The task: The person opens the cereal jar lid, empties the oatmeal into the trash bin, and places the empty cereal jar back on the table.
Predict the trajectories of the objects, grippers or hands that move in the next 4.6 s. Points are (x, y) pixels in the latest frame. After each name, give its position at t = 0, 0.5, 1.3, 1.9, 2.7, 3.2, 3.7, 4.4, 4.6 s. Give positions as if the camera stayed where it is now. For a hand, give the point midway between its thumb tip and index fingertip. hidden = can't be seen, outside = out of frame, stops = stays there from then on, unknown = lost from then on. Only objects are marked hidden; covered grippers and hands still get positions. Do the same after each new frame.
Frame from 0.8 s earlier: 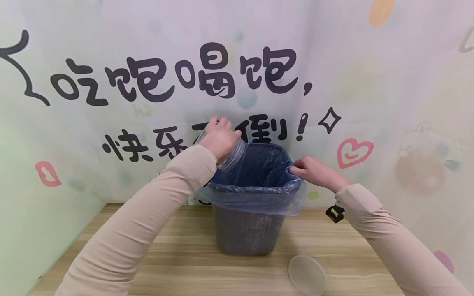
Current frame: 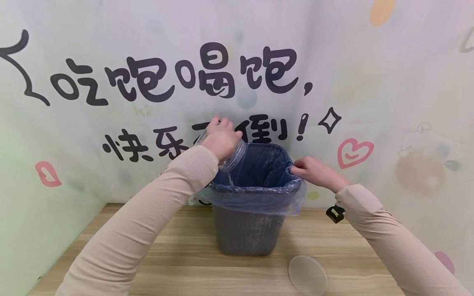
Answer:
left hand: (226, 149) (226, 148) (224, 147) (217, 144) (223, 144) (227, 143) stops

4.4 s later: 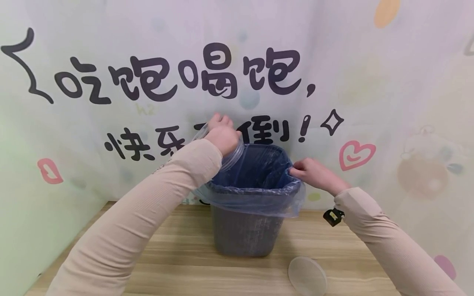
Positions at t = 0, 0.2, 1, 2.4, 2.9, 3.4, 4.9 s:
clear plastic cereal jar: (220, 147) (220, 148) (220, 147) (231, 153) (234, 153) (239, 152) (230, 142)
left hand: (232, 141) (232, 142) (236, 140) (242, 146) (243, 148) (246, 148) (234, 141)

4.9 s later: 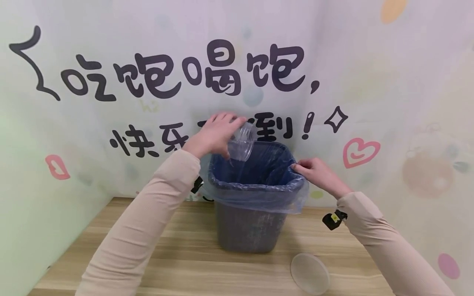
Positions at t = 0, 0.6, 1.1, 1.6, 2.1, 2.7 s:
clear plastic cereal jar: (233, 139) (216, 134) (195, 142) (184, 158) (179, 181) hidden
left hand: (237, 138) (219, 132) (194, 142) (181, 157) (179, 181) unknown
right hand: (294, 171) (292, 168) (294, 163) (307, 164) (307, 181) unknown

